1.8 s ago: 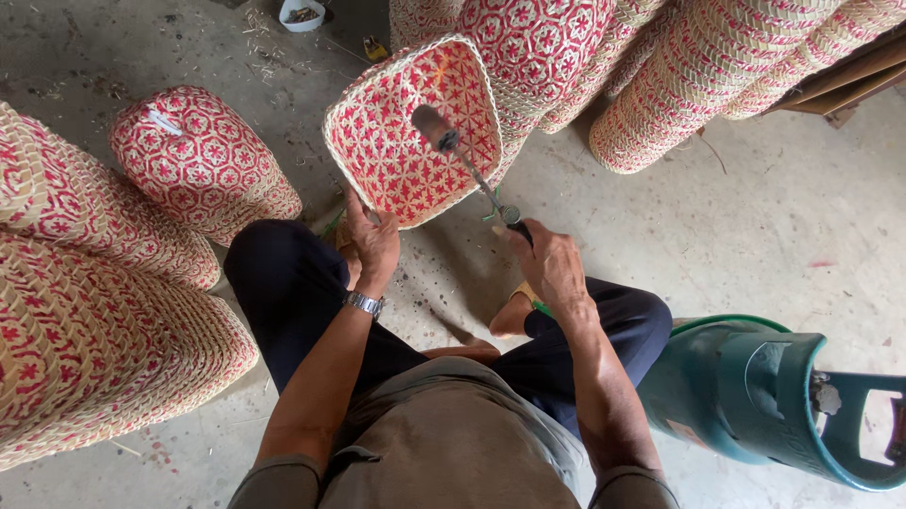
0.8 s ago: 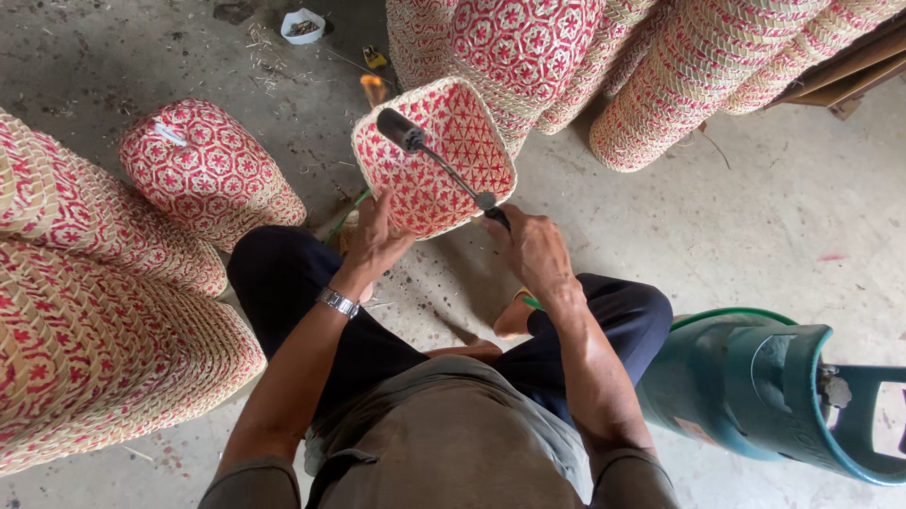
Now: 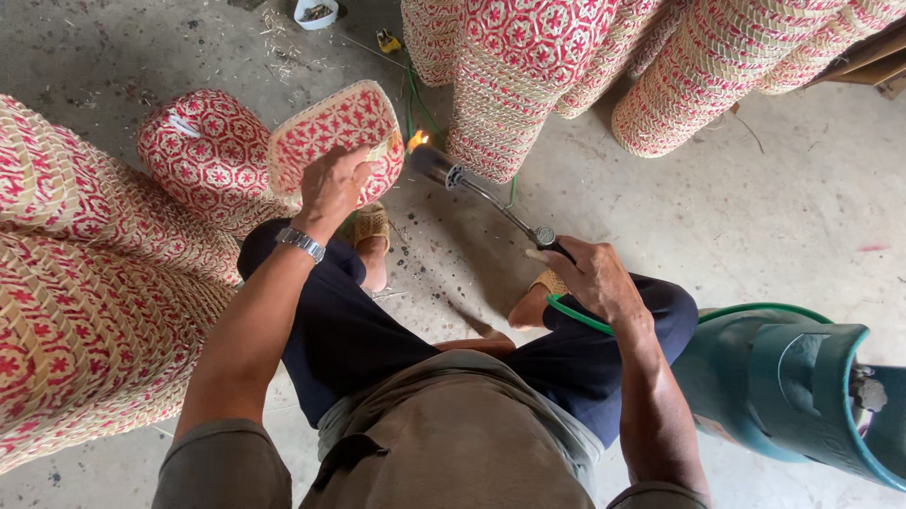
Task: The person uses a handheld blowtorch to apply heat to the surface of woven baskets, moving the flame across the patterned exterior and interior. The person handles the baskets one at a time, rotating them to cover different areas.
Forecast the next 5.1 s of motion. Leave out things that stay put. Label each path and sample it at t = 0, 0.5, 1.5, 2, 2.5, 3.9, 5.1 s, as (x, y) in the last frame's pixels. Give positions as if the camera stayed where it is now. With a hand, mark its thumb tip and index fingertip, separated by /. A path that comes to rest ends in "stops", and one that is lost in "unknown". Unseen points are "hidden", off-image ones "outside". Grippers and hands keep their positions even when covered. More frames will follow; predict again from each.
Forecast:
metal gas blowtorch: (498, 205) (517, 181) (529, 175) (515, 194) (497, 200) (530, 171) (499, 150)
red patterned woven basket: (335, 144) (373, 154) (335, 116) (329, 80) (330, 74) (347, 120) (378, 130)
left hand: (372, 167)/(369, 151) (336, 135)/(337, 127) (216, 114)/(260, 90) (230, 125)/(271, 93) (244, 141)/(275, 105) (267, 108)/(286, 130) (354, 149)/(369, 141)
right hand: (543, 259)/(549, 255) (558, 234)/(561, 231) (577, 239)/(586, 251) (562, 248)/(565, 254) (537, 255)/(551, 260) (568, 218)/(576, 244) (541, 198)/(550, 207)

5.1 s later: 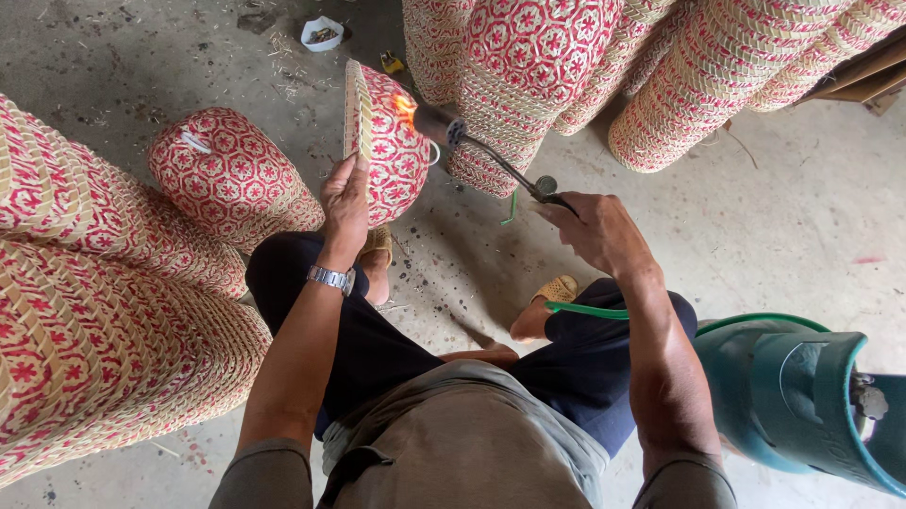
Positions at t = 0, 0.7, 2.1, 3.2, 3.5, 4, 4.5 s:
metal gas blowtorch: (503, 163) (485, 215) (467, 161) (445, 160) (491, 122) (708, 128) (706, 150)
red patterned woven basket: (385, 144) (351, 132) (227, 162) (205, 163) (191, 163) stops
red patterned woven basket: (544, 42) (544, 42) (544, 42) (544, 42) (544, 42) (544, 42) (560, 26)
left hand: (362, 162)/(376, 154) (294, 152)/(303, 135) (236, 222)/(224, 234) (207, 156)/(149, 121) (228, 171)/(150, 129) (373, 116)/(364, 93) (592, 5)/outside
right hand: (543, 209)/(552, 218) (539, 258)/(544, 258) (509, 219)/(521, 240) (481, 213)/(491, 234) (507, 189)/(511, 215) (665, 203)/(653, 199) (673, 209)/(649, 227)

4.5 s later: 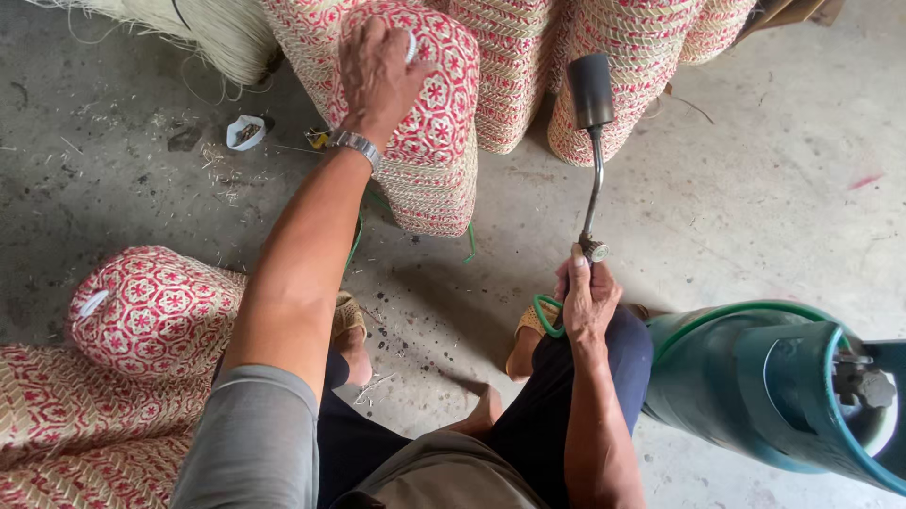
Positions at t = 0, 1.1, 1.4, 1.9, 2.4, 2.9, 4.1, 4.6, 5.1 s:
metal gas blowtorch: (597, 177) (562, 182) (564, 193) (398, 264) (397, 273) (403, 323) (425, 312) (460, 332) (509, 288)
red patterned woven basket: (411, 82) (313, 34) (229, 60) (328, 320) (329, 334) (407, 360) (410, 359) (424, 346) (426, 335)
red patterned woven basket: hidden (407, 38) (346, 51) (361, 329) (315, 385) (402, 397) (405, 387) (416, 389) (424, 385)
left hand: (427, 57)/(403, 44) outside (56, 50)/(98, 54) (242, 351)/(267, 348) (257, 354)/(258, 340) (398, 362)/(371, 319) (409, 354)/(381, 312) (432, 329)/(407, 286) (449, 370)/(433, 330)
right hand: (579, 252)/(564, 274) (559, 252)/(553, 268) (524, 274)/(532, 269) (388, 356)/(396, 351) (384, 374)/(394, 366) (414, 396)/(431, 404) (426, 390)/(441, 397) (439, 402)/(448, 390) (462, 375)/(464, 366)

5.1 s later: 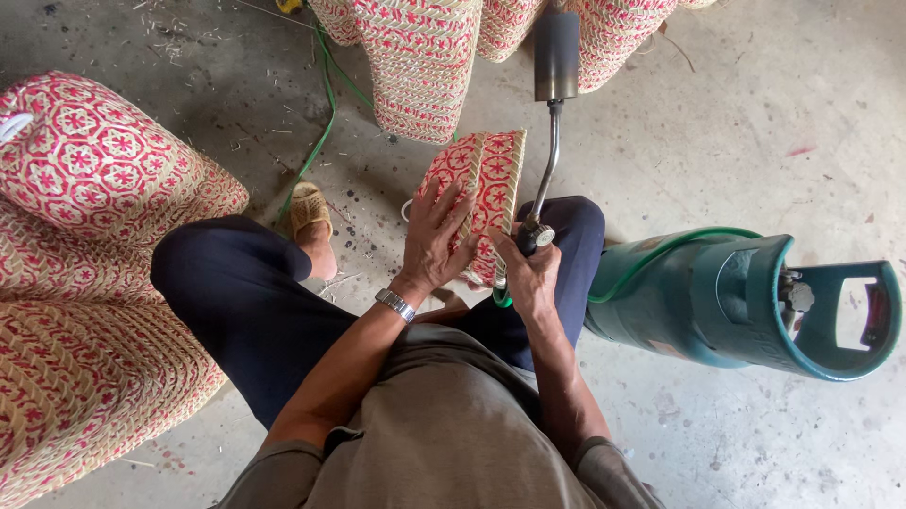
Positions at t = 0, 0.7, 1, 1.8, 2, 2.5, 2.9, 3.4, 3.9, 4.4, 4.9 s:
metal gas blowtorch: (553, 153) (640, 163) (634, 136) (564, 114) (515, 121) (404, 181) (425, 152) (443, 149) (458, 136) (398, 130) (429, 130)
red patterned woven basket: (453, 205) (434, 218) (446, 231) (307, 143) (265, 112) (204, 95) (207, 91) (244, 95) (300, 129) (344, 155) (334, 155)
red patterned woven basket: (500, 201) (506, 199) (519, 178) (461, 223) stops
left hand: (477, 235)/(470, 193) (408, 211)/(400, 185) (407, 225)/(406, 219) (310, 214)/(296, 194) (284, 207)/(248, 178) (249, 186)/(220, 170) (242, 194)/(225, 170) (225, 179)/(221, 155) (237, 200)/(232, 163) (264, 189)/(269, 164) (252, 181)/(247, 153)
right hand: (496, 233)/(496, 229) (535, 238)/(537, 231) (542, 214)/(545, 212) (537, 204)/(556, 195) (519, 215)/(525, 202) (460, 251)/(466, 224) (466, 223)/(482, 214) (483, 215)/(497, 214) (493, 202)/(501, 202) (451, 196)/(464, 192) (477, 195)/(484, 196)

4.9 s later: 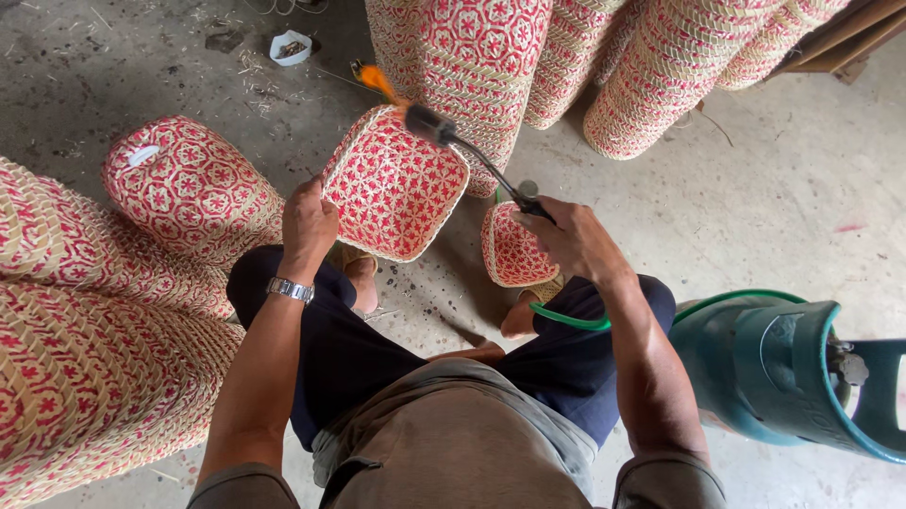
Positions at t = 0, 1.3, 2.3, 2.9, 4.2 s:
metal gas blowtorch: (484, 161) (462, 170) (555, 118) (476, 203) (436, 229)
red patterned woven basket: (394, 182) (415, 168) (482, 247) (441, 208) (379, 161)
left hand: (322, 199)/(321, 175) (373, 222)/(368, 209) (399, 255)/(384, 225) (395, 248)/(403, 242) (368, 236)/(359, 216)
right hand: (522, 219)/(527, 222) (494, 234)/(506, 225) (551, 198)/(569, 207) (515, 261)/(520, 245) (472, 274)/(477, 247)

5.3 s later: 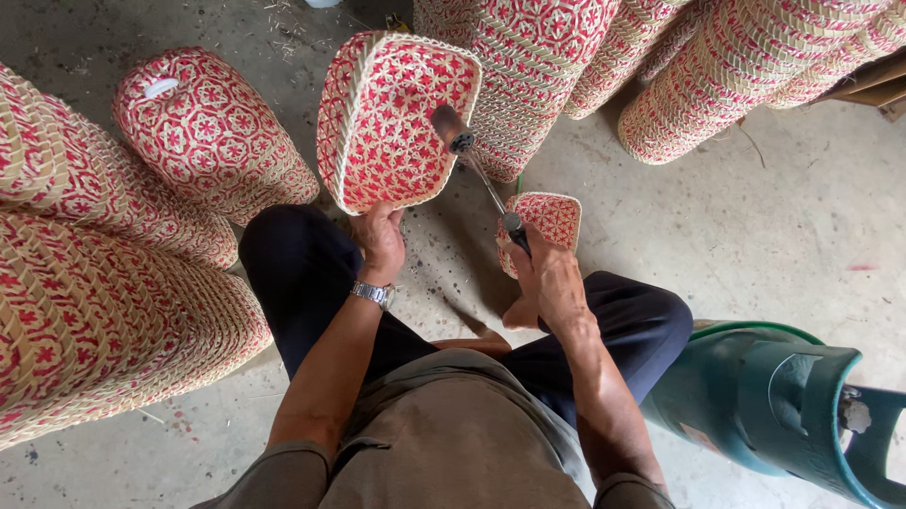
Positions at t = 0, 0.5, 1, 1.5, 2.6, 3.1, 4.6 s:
metal gas blowtorch: (484, 180) (501, 213) (528, 201) (547, 182) (516, 178) (511, 186) (544, 205)
red patterned woven basket: (399, 123) (372, 90) (394, 93) (399, 106) (433, 154) (444, 171) (407, 135)
left hand: (388, 204)/(373, 186) (364, 176)/(356, 159) (348, 153)/(355, 147) (342, 138)/(346, 135) (382, 158)/(376, 141) (387, 161)/(385, 166) (380, 102)/(383, 67)
right hand: (504, 251)/(516, 230) (535, 271)/(543, 258) (551, 258)/(560, 249) (566, 251)/(571, 242) (538, 246)/(547, 240) (532, 252)/(542, 247) (579, 265)/(587, 294)

